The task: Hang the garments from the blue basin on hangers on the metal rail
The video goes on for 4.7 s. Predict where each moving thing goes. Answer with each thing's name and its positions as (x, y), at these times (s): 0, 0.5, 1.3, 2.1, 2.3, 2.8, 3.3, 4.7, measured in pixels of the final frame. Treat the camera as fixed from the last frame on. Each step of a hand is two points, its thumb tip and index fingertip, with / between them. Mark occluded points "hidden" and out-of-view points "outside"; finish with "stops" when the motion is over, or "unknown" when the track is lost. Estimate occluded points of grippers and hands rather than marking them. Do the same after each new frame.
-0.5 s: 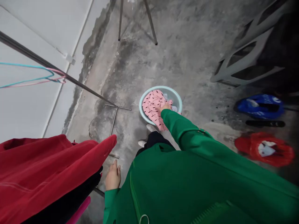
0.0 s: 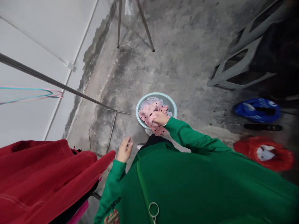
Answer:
pink sweater with black dashes: (152, 116) (135, 141) (104, 212) outside outside outside (63, 208) (85, 184)
left hand: (132, 142)/(133, 137) (118, 147)/(118, 139) outside outside unknown
right hand: (149, 119)/(148, 120) (145, 137)/(137, 131) (82, 138)/(75, 135) unknown

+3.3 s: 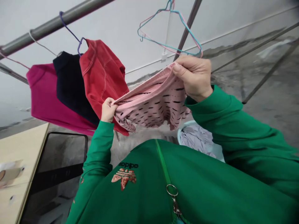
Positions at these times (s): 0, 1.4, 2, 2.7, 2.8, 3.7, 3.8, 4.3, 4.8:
pink sweater with black dashes: (152, 103) (156, 109) (144, 117) (135, 129) (137, 128) (140, 120) (141, 120) (140, 117) (162, 118)
light blue wire hanger: (169, 30) (169, 30) (169, 30) (163, 29) (162, 22) (193, 105) (182, 111) (166, 119) (179, 107)
left hand: (117, 106)/(114, 103) (124, 108)/(124, 105) (131, 107)/(131, 109) (133, 109)/(129, 117) (133, 108)/(129, 116) (135, 99)/(136, 102) (137, 100)/(138, 104) (159, 114)/(160, 115) (145, 110)/(143, 100)
right hand: (174, 67)/(170, 74) (165, 81)/(165, 89) (165, 72)/(163, 72) (186, 21)/(186, 28) (186, 17)/(187, 25) (198, 104)/(195, 105) (189, 110)/(186, 110) (160, 117)/(157, 114) (172, 108)/(172, 110)

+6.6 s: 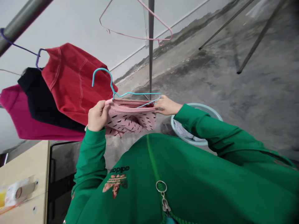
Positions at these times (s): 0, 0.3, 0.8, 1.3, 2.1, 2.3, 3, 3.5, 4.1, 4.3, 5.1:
pink sweater with black dashes: (131, 117) (134, 116) (132, 110) (135, 109) (134, 107) (133, 108) (145, 120) (122, 98) (100, 92) (103, 96) (105, 87)
light blue wire hanger: (121, 98) (120, 101) (120, 96) (117, 94) (123, 88) (123, 89) (128, 97) (73, 54) (57, 49) (63, 53) (60, 45)
left hand: (109, 105)/(109, 104) (108, 109)/(108, 108) (106, 103)/(108, 101) (106, 105)/(108, 103) (103, 106)/(105, 106) (100, 106)/(101, 107) (107, 109)/(107, 104) (114, 126)/(116, 122) (113, 133)/(116, 129) (115, 132)/(117, 129) (129, 131)/(131, 128)
right hand: (155, 111)/(156, 110) (159, 105)/(160, 106) (159, 96)/(156, 91) (151, 89)/(148, 89) (160, 89)/(158, 84) (162, 91)/(161, 87) (163, 105)/(165, 107) (114, 73)/(124, 72) (83, 63)/(86, 68) (85, 67)/(89, 72) (108, 84)/(106, 72)

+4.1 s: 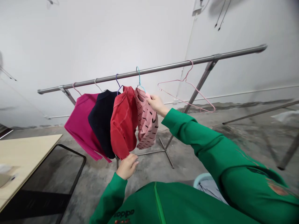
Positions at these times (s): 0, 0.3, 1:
left hand: (137, 161)/(139, 159) (138, 161)/(141, 160) (151, 169)/(154, 167)
right hand: (147, 99)/(148, 102) (146, 101)/(147, 104) (156, 118)/(157, 109)

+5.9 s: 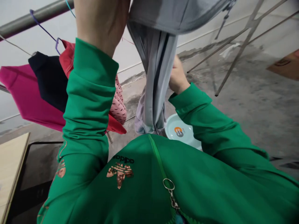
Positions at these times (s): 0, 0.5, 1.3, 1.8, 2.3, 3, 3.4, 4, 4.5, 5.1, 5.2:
light grey garment: (156, 62) (162, 75) (190, 76) (132, 80) (142, 81) (168, 89) (177, 84) (166, 89) (147, 99) (137, 105) (136, 106)
right hand: (160, 60)/(156, 62) (164, 51)/(162, 51) (240, 17)/(220, 16) (158, 102)/(159, 101) (153, 99)/(157, 100) (171, 62)/(167, 64) (188, 52)/(174, 53) unknown

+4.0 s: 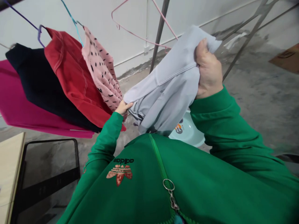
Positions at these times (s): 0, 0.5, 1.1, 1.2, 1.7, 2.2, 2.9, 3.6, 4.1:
light grey garment: (168, 87) (148, 100) (137, 106) (136, 107) (132, 104) (127, 112) (132, 117) (136, 94) (141, 87)
pink wire hanger: (143, 22) (143, 22) (143, 22) (143, 22) (143, 22) (143, 22) (140, 13) (191, 65) (155, 107)
left hand: (135, 103)/(135, 97) (115, 111)/(115, 108) (90, 101)/(88, 100) (92, 102)/(91, 100) (73, 78)/(70, 78) (101, 91)/(100, 91) (126, 96)/(124, 95) (127, 63)/(123, 62) (135, 57)/(132, 57)

